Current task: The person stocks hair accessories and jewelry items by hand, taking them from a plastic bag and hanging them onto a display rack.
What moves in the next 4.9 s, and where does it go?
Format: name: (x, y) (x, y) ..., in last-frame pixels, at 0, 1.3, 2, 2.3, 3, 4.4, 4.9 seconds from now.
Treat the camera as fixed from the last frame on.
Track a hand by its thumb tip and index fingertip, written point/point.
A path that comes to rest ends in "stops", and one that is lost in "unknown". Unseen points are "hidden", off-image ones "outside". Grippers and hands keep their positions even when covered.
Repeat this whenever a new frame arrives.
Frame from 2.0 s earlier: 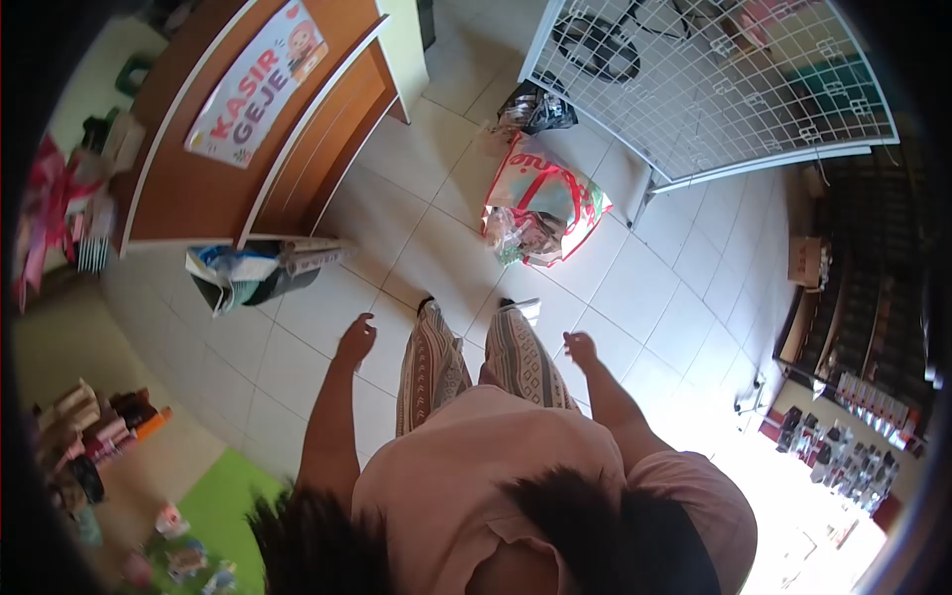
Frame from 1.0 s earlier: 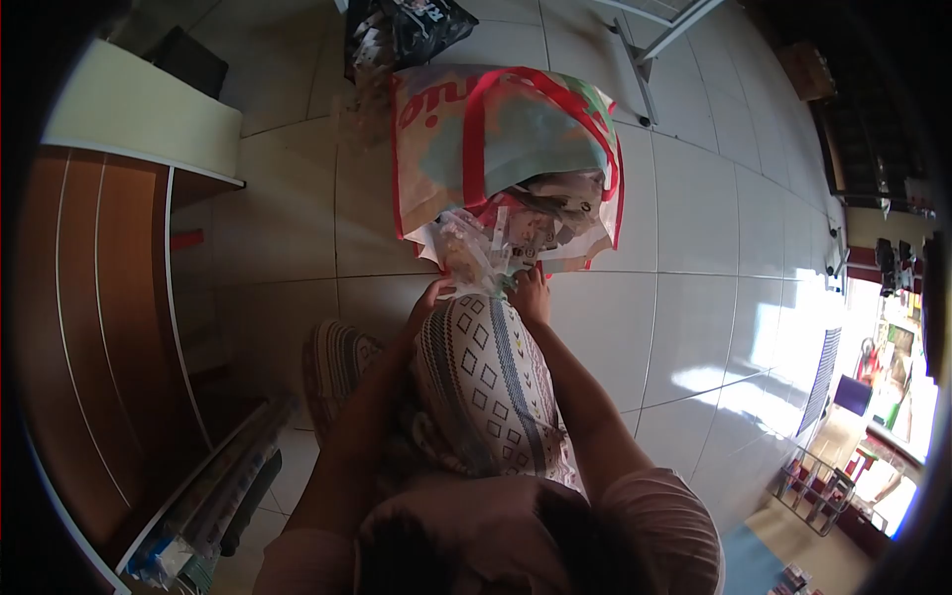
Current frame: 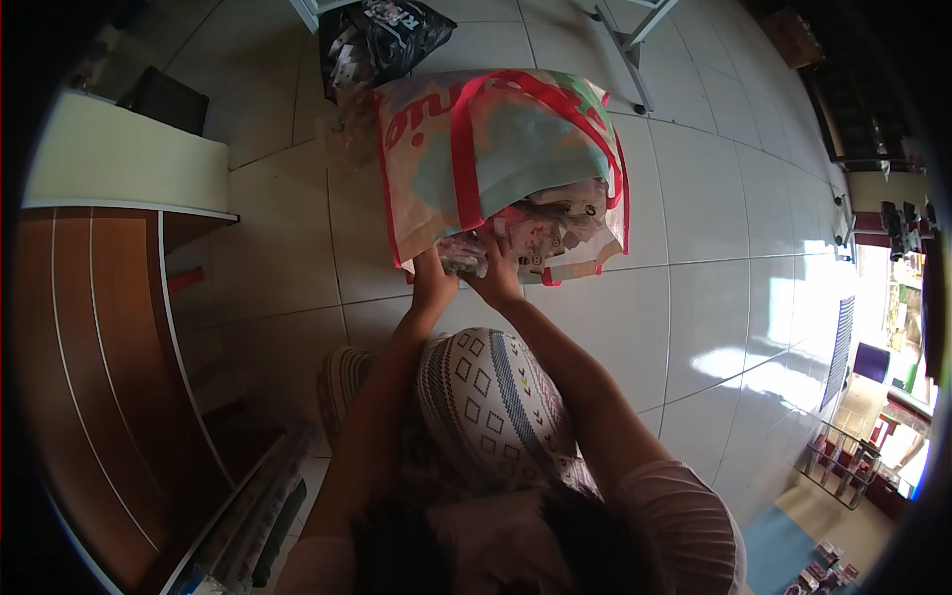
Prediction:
pale pink bracelet packet with a dark bead: hidden (547, 261) (180, 46) hidden hidden hidden hidden
green bead bracelet packet: hidden (279, 328) (108, 153) hidden hidden hidden (167, 176)
left hand: (447, 267)/(441, 239) (288, 350)/(291, 335) (95, 185)/(132, 139) unknown
right hand: (466, 270)/(483, 234) (526, 277)/(539, 262) (215, 58)/(263, 2) unknown

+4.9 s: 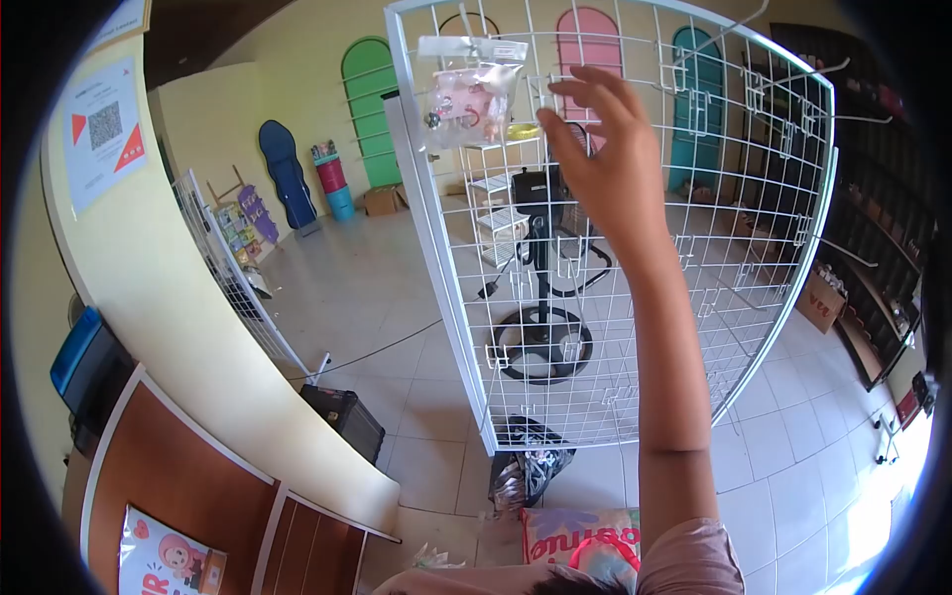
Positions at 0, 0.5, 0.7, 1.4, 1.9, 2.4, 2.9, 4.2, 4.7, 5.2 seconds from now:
green bead bracelet packet: (431, 559) (411, 505) (431, 497) (461, 493) (502, 512) (495, 491) (478, 486) (433, 88) (430, 113) (430, 113)
clear jewelry packet with pink card: hidden hidden hidden hidden hidden hidden hidden (379, 460) (411, 347) (487, 54)
left hand: (441, 534)/(451, 531) (409, 506)/(430, 512) (421, 499)/(437, 508) (461, 502)/(472, 502) (426, 564)/(439, 562) outside (416, 560)/(417, 547) (348, 460)/(377, 436) (358, 352)/(378, 298) (366, 306)/(404, 270)
right hand: (546, 117)/(563, 86) (419, 307)/(446, 287) (495, 524)/(516, 528) (485, 500)/(498, 495) (513, 510)/(503, 501) (506, 488)/(498, 479) (489, 482)/(483, 473) (501, 63)/(518, 34) (446, 234)/(490, 191) (490, 31)/(526, 45)

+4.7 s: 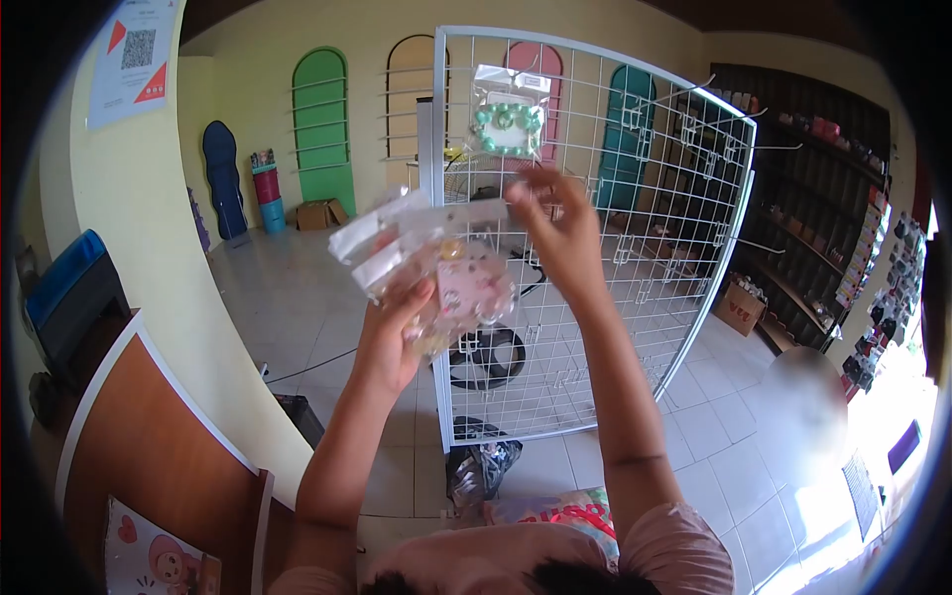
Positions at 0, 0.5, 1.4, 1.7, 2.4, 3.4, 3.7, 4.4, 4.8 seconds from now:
clear jewelry packet with pink card: (470, 283) (558, 93) (515, 123) hidden hidden hidden hidden hidden hidden
yellow bead bracelet packet: hidden (454, 278) (449, 253) (516, 126) (520, 116) (485, 124) (485, 124) hidden hidden
pink and white pearl bracelet packet: hidden hidden hidden (419, 242) (406, 262) (539, 111) (533, 120) hidden hidden
multicolored bead bracelet packet: hidden hidden hidden hidden hidden (398, 197) (405, 201) (509, 144) (532, 122)
left hand: (426, 285)/(425, 253) (429, 251)/(449, 232) (409, 227)/(444, 210) (382, 230)/(423, 211) (390, 251)/(416, 241) (383, 200)/(417, 197) (392, 204)/(423, 201) (472, 171)/(471, 158) (489, 121)/(470, 89)
right hand: (505, 200)/(528, 179) (567, 82)/(569, 91) (472, 231)/(495, 213) (542, 124)/(565, 110) (544, 109)/(558, 92) (581, 102)/(586, 122) (577, 110)/(579, 130) (542, 96)/(540, 116) (572, 80)/(570, 101)

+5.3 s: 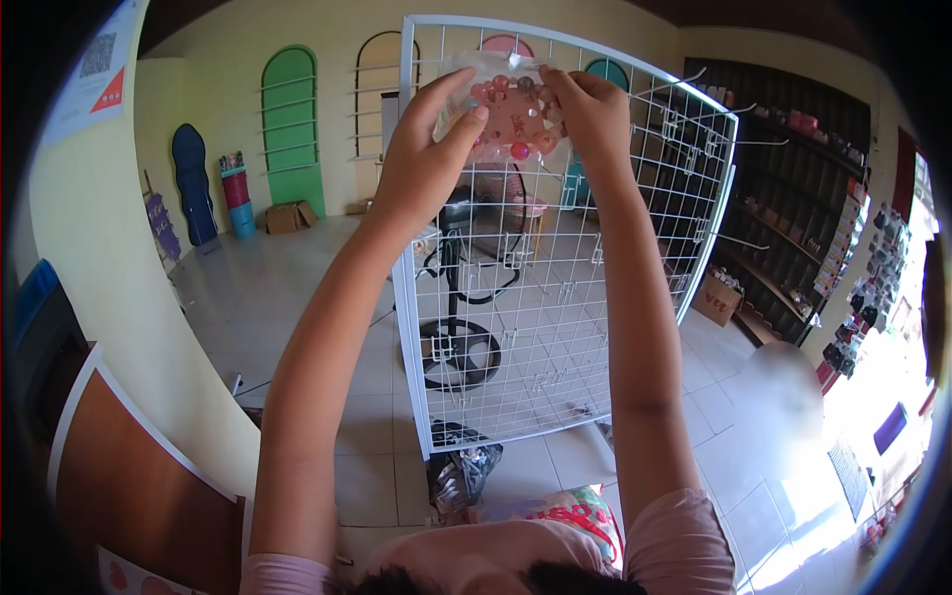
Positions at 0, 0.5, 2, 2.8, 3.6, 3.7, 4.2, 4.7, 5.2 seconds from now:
red Lip Ice packet: hidden hidden hidden hidden hidden hidden (589, 591) (598, 411) (716, 114)
red Lip Ice packet: hidden hidden hidden hidden hidden hidden (560, 583) (476, 488) (499, 424)
red Lip Ice packet: hidden hidden hidden hidden hidden hidden (576, 566) (457, 457) (475, 371)
left hand: (486, 114)/(471, 70) (465, 94)/(465, 78) (544, 586)/(563, 572) (541, 581)/(558, 561) (540, 580)/(557, 560) (542, 582)/(558, 561) (562, 591)/(565, 580) (477, 492)/(474, 474) (496, 423)/(484, 383)
right hand: (550, 69)/(551, 90) (556, 66)/(511, 78) outside/(556, 592) outside outside/(546, 589) outside/(549, 593) (577, 594)/(582, 579) (598, 404)/(634, 373) (721, 105)/(731, 92)

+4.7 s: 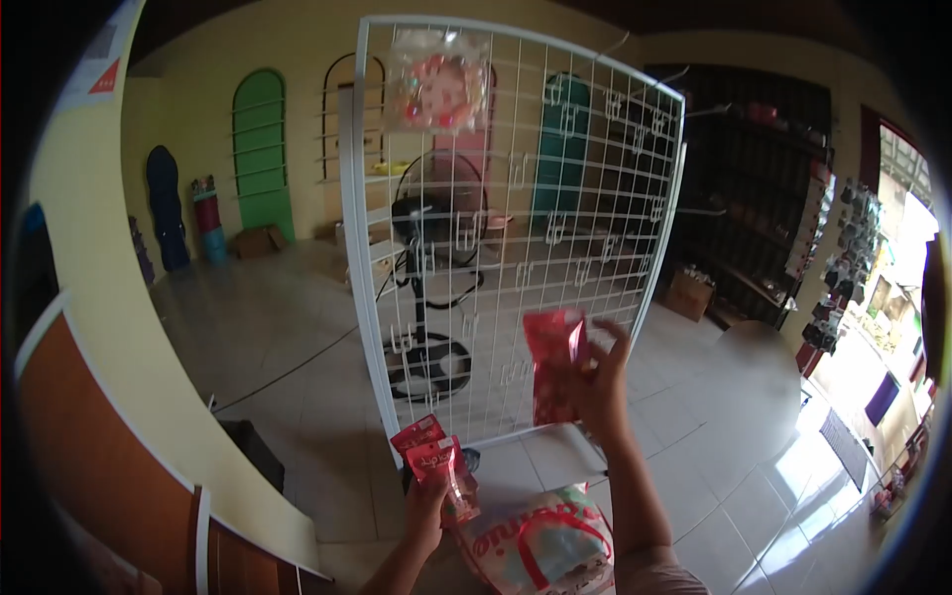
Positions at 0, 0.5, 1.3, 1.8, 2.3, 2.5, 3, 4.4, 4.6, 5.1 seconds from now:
red Lip Ice packet: (556, 364) (642, 67) (633, 81) (550, 92) (550, 92) (550, 92) (550, 92) (550, 92) (550, 92) hidden
red Lip Ice packet: (443, 477) (455, 389) (490, 350) (507, 181) (646, 66) (647, 66) (611, 90) (566, 110) (561, 112) (554, 85)
red Lip Ice packet: (421, 445) (428, 328) (466, 278) (456, 122) (514, 148) (530, 152) (535, 169) (648, 67) (645, 65) (594, 93)
left hand: (444, 481)/(440, 464) (450, 389)/(438, 354) (482, 352)/(473, 317) (510, 181)/(486, 169) (528, 183)/(525, 178) (542, 191)/(538, 184) (545, 206)/(542, 200) (566, 125)/(543, 104) (561, 122)/(541, 110) (566, 99)/(562, 105)
right hand: (559, 365)/(594, 329) (646, 59)/(656, 50) (632, 67)/(640, 58) (556, 172)/(553, 170) (666, 70)/(660, 75) (669, 72)/(662, 76) (634, 90)/(629, 98) (667, 72)/(658, 79) (662, 69)/(652, 75) (619, 90)/(616, 105)

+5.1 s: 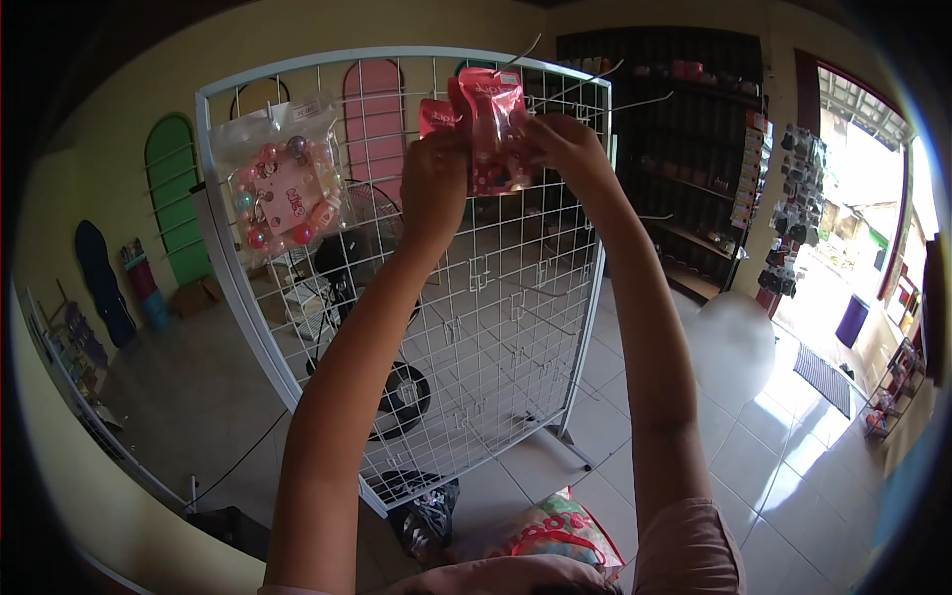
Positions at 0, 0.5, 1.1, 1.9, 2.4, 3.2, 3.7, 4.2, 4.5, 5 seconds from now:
colorful tote bag with red handles: (553, 535) (553, 535) (553, 535) (553, 535) (553, 535) (591, 564) (588, 561) (573, 556) (571, 551) (556, 565)
red Lip Ice packet: (494, 131) (487, 126) (481, 153) hidden hidden hidden hidden hidden hidden hidden
left hand: (459, 139)/(456, 144) (499, 140)/(493, 124) (502, 288)/(450, 224) outside outside outside outside/(506, 594) outside/(487, 576) (486, 577)/(479, 554) (471, 564)/(469, 549)
right hand: (529, 114)/(528, 129) (539, 103)/(487, 126) (569, 210)/(540, 193) (635, 562)/(632, 563) outside outside outside (603, 565)/(602, 563) (610, 540)/(609, 539) (609, 554)/(609, 541)

